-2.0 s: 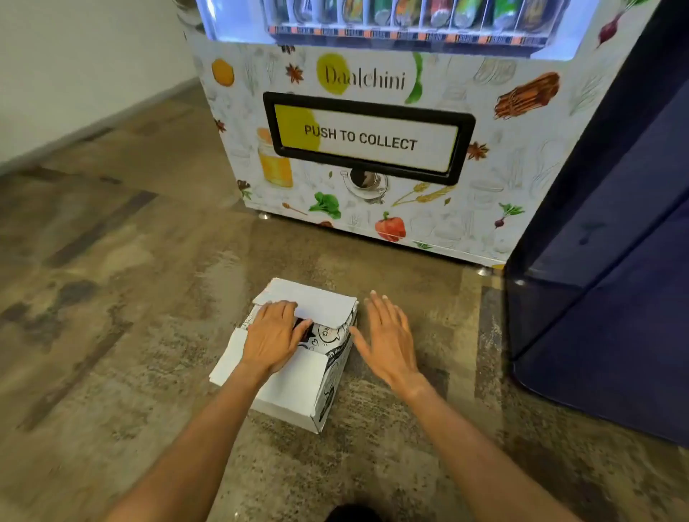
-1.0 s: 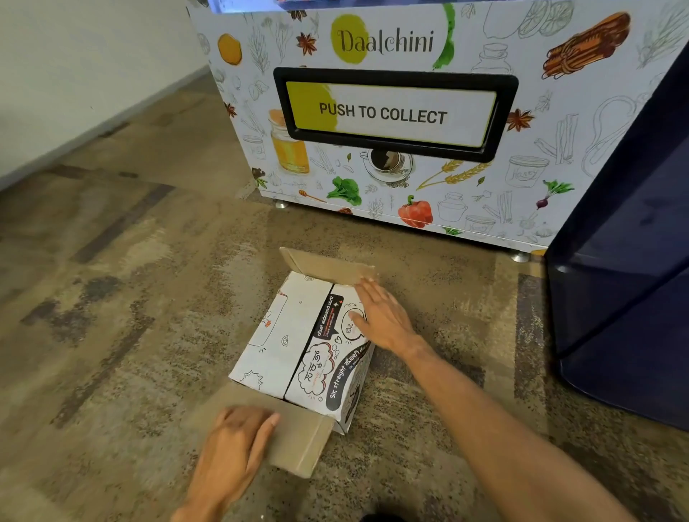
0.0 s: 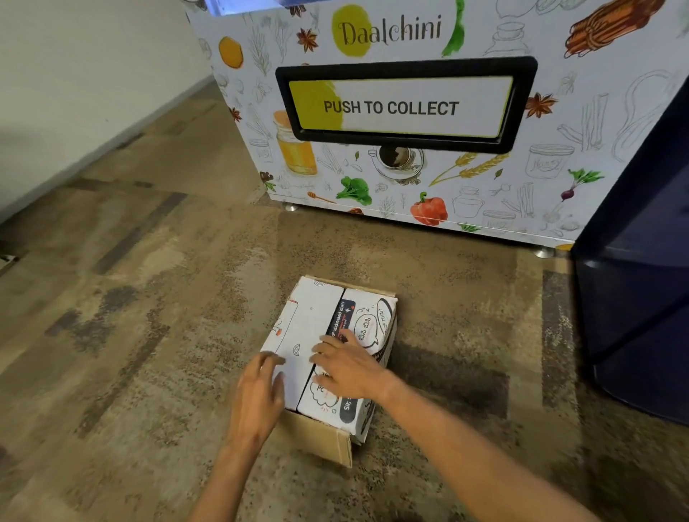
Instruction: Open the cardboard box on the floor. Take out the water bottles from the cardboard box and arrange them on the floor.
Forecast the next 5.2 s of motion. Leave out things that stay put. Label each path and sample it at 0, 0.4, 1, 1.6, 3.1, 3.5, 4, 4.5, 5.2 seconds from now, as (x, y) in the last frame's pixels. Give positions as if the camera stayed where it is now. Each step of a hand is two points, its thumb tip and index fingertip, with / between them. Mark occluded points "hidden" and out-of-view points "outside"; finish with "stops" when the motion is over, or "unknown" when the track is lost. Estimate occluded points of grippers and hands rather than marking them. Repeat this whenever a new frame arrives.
teal-capped water bottle: hidden hidden hidden (282, 364) (271, 365) (320, 328) (429, 341) (436, 364) (432, 361)
teal-capped water bottle: hidden hidden hidden (304, 369) (290, 373) (352, 328) (461, 341) (458, 365) (459, 362)
left hand: (277, 377)/(284, 364) (282, 373)/(285, 360) (299, 376)/(301, 339) (246, 359)/(235, 358) (264, 357)/(268, 343) (322, 314)/(315, 299) (424, 325)/(418, 314) (427, 353)/(430, 342) (339, 330)/(344, 323)
right hand: (317, 378)/(315, 360) (302, 374)/(313, 360) (384, 378)/(393, 363) (354, 399)/(374, 372) (289, 368)/(288, 347) (352, 316)/(358, 298) (460, 333)/(464, 318) (462, 362)/(462, 347) (383, 348)/(390, 328)

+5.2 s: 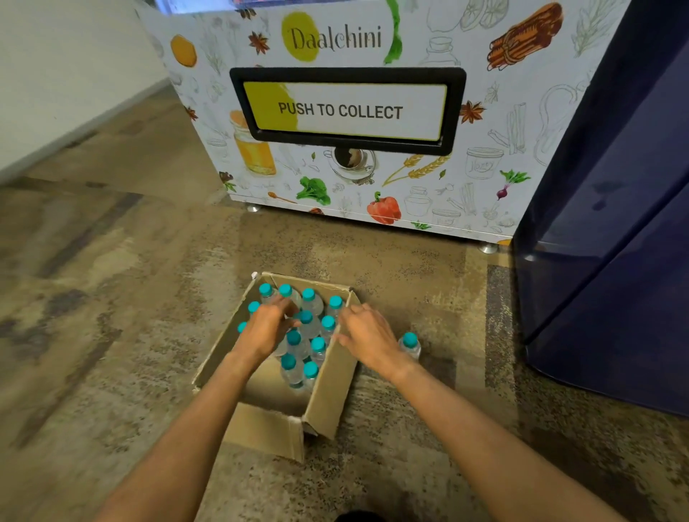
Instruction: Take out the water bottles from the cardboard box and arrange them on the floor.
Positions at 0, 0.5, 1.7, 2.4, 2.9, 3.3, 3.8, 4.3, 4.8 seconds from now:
teal-capped water bottle: (292, 370) (294, 375) (372, 364) (374, 381) stops
teal-capped water bottle: (311, 373) (311, 378) (403, 370) (401, 385) stops
teal-capped water bottle: (296, 344) (296, 344) (296, 344) (296, 344) (299, 347) (303, 352) (287, 348) (351, 376) (365, 412)
teal-capped water bottle: (319, 349) (319, 349) (319, 349) (319, 349) (319, 352) (319, 354) (309, 349) (383, 394) (394, 420)
left hand: (292, 322)/(297, 314) (287, 365)/(297, 352) (372, 353)/(371, 336) (373, 371)/(378, 354) (290, 345)/(298, 324) (301, 345)/(306, 332) (290, 336)/(281, 326) (359, 363)/(342, 355) (368, 407)/(362, 389)
right hand: (334, 336)/(341, 317) (308, 376)/(312, 360) (403, 365)/(411, 367) (396, 381)/(404, 359) (315, 354)/(322, 329) (316, 352)/(319, 335) (299, 341)/(312, 332) (382, 389)/(393, 386) (396, 418)/(400, 403)

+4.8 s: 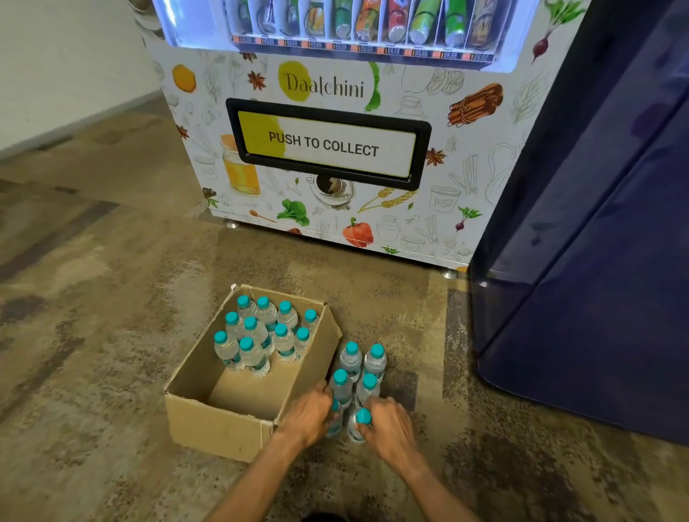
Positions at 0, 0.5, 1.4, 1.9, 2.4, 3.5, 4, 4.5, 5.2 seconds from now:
teal-capped water bottle: (227, 348) (227, 348) (221, 348) (234, 355) (320, 421) (318, 447) stops
teal-capped water bottle: (253, 355) (253, 355) (245, 352) (257, 348) (346, 443) (350, 458) stops
teal-capped water bottle: (284, 341) (284, 341) (284, 341) (284, 341) (284, 341) (284, 341) (285, 342) (277, 330) (403, 366)
teal-capped water bottle: (303, 341) (303, 341) (303, 341) (303, 341) (303, 341) (303, 341) (300, 342) (296, 331) (416, 342)
left hand: (336, 411)/(331, 395) (301, 377)/(294, 363) (230, 346)/(230, 328) (239, 342)/(229, 344) (324, 407)/(314, 401) (288, 366)/(283, 358) (284, 337)/(284, 323) (282, 319)/(274, 313) (414, 354)/(401, 341)
right hand: (361, 421)/(365, 408) (326, 396)/(342, 377) (245, 356)/(249, 335) (251, 340)/(262, 321) (345, 438)/(356, 424) (314, 387)/(330, 381) (303, 338)/(305, 326) (295, 322)/(303, 314) (413, 334)/(421, 321)

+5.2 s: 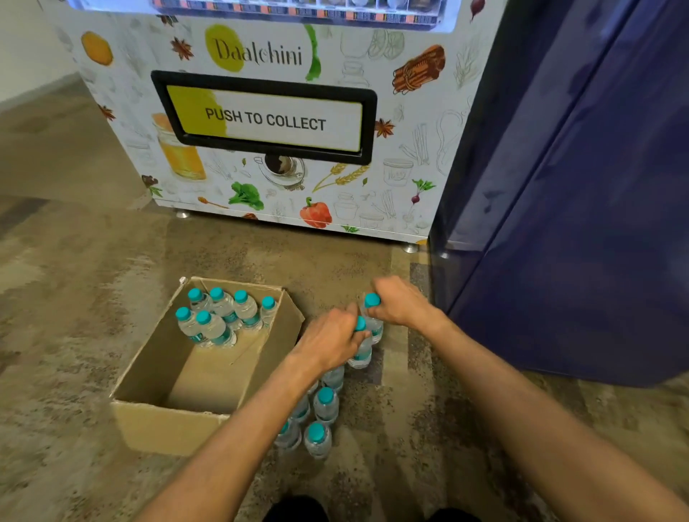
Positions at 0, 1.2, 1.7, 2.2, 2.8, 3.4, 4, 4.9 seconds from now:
teal-capped water bottle: (360, 343) (354, 373) stops
teal-capped water bottle: (372, 319) (361, 345) stops
teal-capped water bottle: (191, 325) (191, 325) (191, 325) (187, 325) (237, 325) (357, 433) (351, 436) (348, 443)
teal-capped water bottle: (214, 328) (214, 328) (214, 328) (204, 331) (268, 309) (357, 388) (351, 407) (354, 411)
left hand: (368, 331)/(355, 319) (317, 329)/(309, 321) (178, 314)/(183, 307) (185, 319)/(179, 317) (242, 310)/(225, 304) (364, 422)/(352, 415) (351, 441)/(350, 427) (237, 309)/(231, 297)
right hand: (368, 310)/(376, 297) (340, 324)/(355, 307) (230, 323)/(237, 308) (200, 331)/(201, 313) (259, 303)/(272, 285) (354, 396)/(360, 376) (348, 413)/(351, 389) (262, 306)/(267, 297)

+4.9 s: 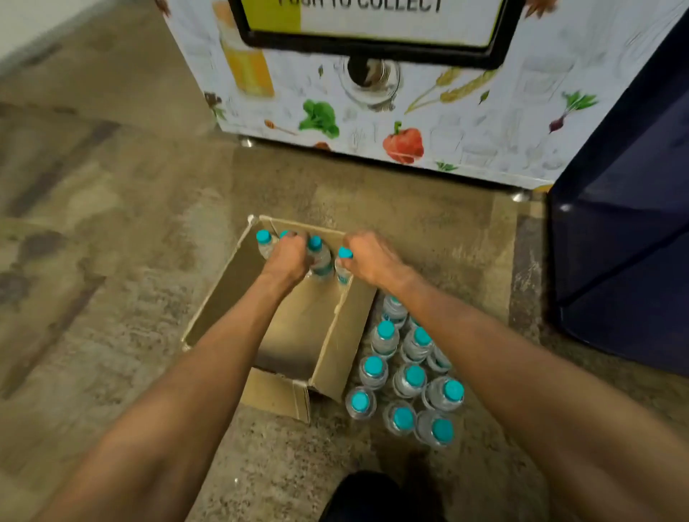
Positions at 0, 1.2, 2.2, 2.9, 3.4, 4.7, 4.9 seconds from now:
teal-capped water bottle: (319, 256) (412, 260) (486, 362) stops
teal-capped water bottle: (344, 265) (455, 266) (492, 326) stops
teal-capped water bottle: (267, 244) (267, 244) (267, 244) (267, 244) (267, 244) (398, 359) (509, 441)
teal-capped water bottle: (285, 237) (285, 237) (285, 237) (285, 237) (285, 237) (457, 318) (531, 373)
left hand: (312, 258)/(304, 243) (448, 242)/(421, 233) (489, 351)/(492, 340) (358, 264)/(345, 245) (257, 247)/(253, 227) (417, 339)/(383, 328) (536, 429)/(496, 424)
right hand: (342, 259)/(348, 248) (460, 251)/(478, 235) (498, 329)/(497, 313) (454, 290)/(457, 256) (320, 261)/(327, 246) (457, 311)/(482, 282) (533, 377)/(559, 347)

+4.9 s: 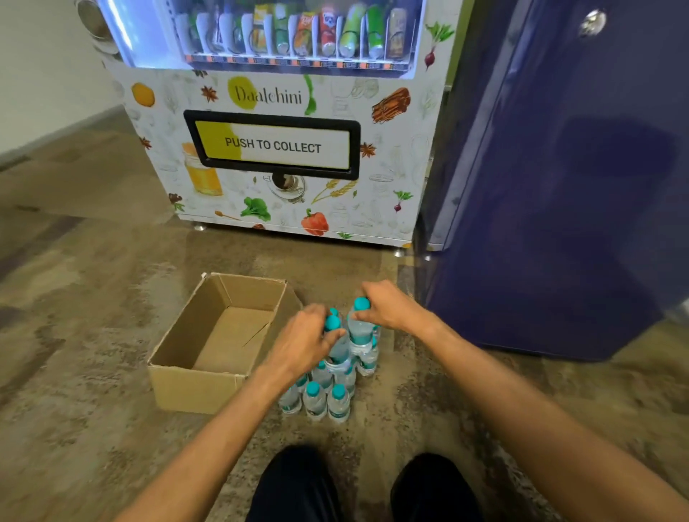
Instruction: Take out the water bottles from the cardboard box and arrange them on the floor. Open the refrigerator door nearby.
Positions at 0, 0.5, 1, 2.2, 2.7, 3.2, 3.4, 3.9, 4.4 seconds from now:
teal-capped water bottle: (336, 338) (371, 397) (366, 401) hidden hidden hidden hidden hidden hidden
teal-capped water bottle: (361, 322) (374, 369) (366, 375) hidden hidden hidden hidden hidden hidden
left hand: (346, 329)/(327, 328) (368, 389)/(365, 379) (361, 392)/(363, 384) (393, 338)/(368, 297) (488, 116)/(426, 109) unknown
right hand: (354, 317)/(366, 303) (370, 367)/(376, 353) (364, 376)/(366, 362) (440, 343)/(462, 312) (613, 122)/(624, 99) unknown

